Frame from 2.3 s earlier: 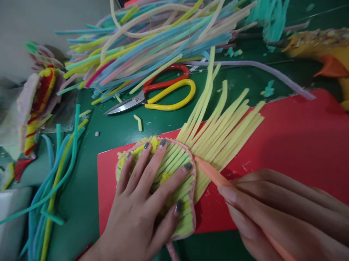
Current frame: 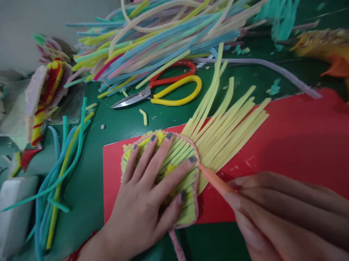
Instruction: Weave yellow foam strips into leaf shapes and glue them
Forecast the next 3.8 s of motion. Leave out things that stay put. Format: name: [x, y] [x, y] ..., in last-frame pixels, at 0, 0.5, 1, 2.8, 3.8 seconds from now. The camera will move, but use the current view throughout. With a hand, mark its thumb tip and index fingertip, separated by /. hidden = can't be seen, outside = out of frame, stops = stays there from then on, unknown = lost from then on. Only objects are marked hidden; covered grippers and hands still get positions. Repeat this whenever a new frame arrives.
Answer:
orange marker pen: [237, 202] [231, 221] [227, 231] [247, 231] [240, 186]
right hand: [234, 208]/[240, 221] [232, 227]/[229, 232] [216, 245]/[228, 251] [266, 241]/[249, 242] [246, 189]/[236, 190]

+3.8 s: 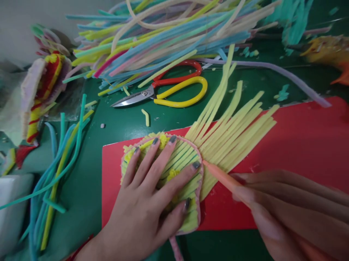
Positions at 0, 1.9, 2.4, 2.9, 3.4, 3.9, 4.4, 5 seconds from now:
orange marker pen: [248, 197] hidden hidden [285, 194] [319, 125] [316, 142] [332, 162] [332, 162]
woven leaf fan with pink rim and handle: [166, 183] [166, 183] [166, 183] [166, 183] [165, 203] [162, 191] [161, 198] [149, 218]
left hand: [176, 193]/[194, 168] [178, 195]/[196, 169] [178, 195]/[196, 168] [180, 195]/[194, 167] [104, 188]/[128, 167] [93, 154]/[115, 155] [93, 159]/[111, 158] unknown

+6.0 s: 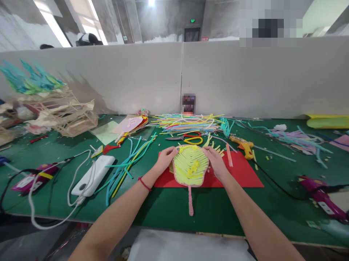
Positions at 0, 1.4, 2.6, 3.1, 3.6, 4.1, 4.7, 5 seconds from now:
woven leaf fan with pink rim and handle: [190, 166] [192, 179] [194, 183] [190, 163] [190, 164] [189, 164] [203, 122] [195, 119]
left hand: [180, 149]/[177, 157] [187, 163]/[185, 164] [191, 166]/[185, 168] [181, 151]/[176, 155] [180, 149]/[178, 153] [179, 149]/[177, 152] [165, 140]/[175, 148] [164, 140]/[174, 148]
right hand: [202, 150]/[201, 152] [194, 158]/[196, 160] [190, 162]/[193, 162] [202, 150]/[198, 155] [199, 153]/[198, 155] [197, 155]/[195, 154] [204, 130]/[206, 129] [193, 119]/[192, 119]

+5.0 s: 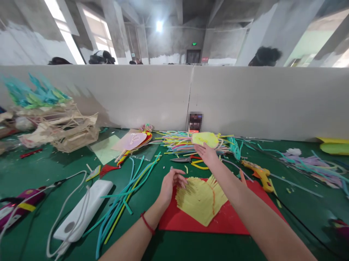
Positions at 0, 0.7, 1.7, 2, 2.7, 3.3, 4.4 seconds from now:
yellow-orange glue gun: [261, 174] [261, 174] [261, 174] [261, 174] [275, 169] [271, 172] [272, 180]
left hand: [174, 167]/[184, 175] [182, 170]/[188, 178] [179, 170]/[182, 174] [180, 175]/[180, 175] [182, 177]/[186, 178] [170, 166]/[171, 170] [191, 184]/[192, 187]
right hand: [203, 140]/[201, 139] [237, 163]/[232, 169] [247, 182]/[246, 175] [272, 181]/[272, 177] [277, 178]/[280, 176] [274, 182]/[278, 180] [249, 186]/[243, 180]

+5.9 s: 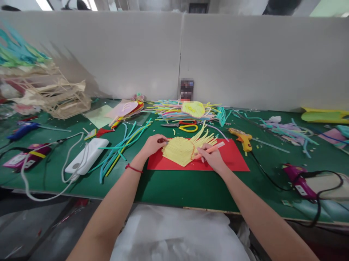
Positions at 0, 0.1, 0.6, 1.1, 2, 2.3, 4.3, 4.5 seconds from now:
orange marker pen: [212, 149] [211, 149] [210, 149] [185, 148] [183, 156] [181, 156] [182, 134] [182, 134]
right hand: [196, 148]/[203, 156] [196, 148]/[203, 156] [197, 147]/[204, 155] [174, 141]/[176, 150] [172, 149]/[175, 158] [172, 150]/[175, 159] [243, 141]/[246, 145] unknown

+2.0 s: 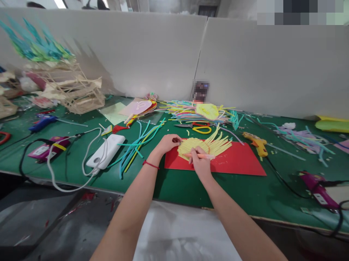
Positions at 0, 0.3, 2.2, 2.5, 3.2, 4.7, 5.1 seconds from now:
orange marker pen: [200, 156] [199, 155] [209, 132] stops
red and yellow scissors: [194, 127] [194, 127] [194, 127] [194, 127] [194, 127] [195, 119] [205, 110]
yellow-orange glue gun: [257, 143] [257, 143] [258, 140] [260, 140] [264, 138] [264, 139] [270, 140]
right hand: [191, 149]/[194, 158] [191, 149]/[194, 158] [257, 145]/[260, 149] unknown

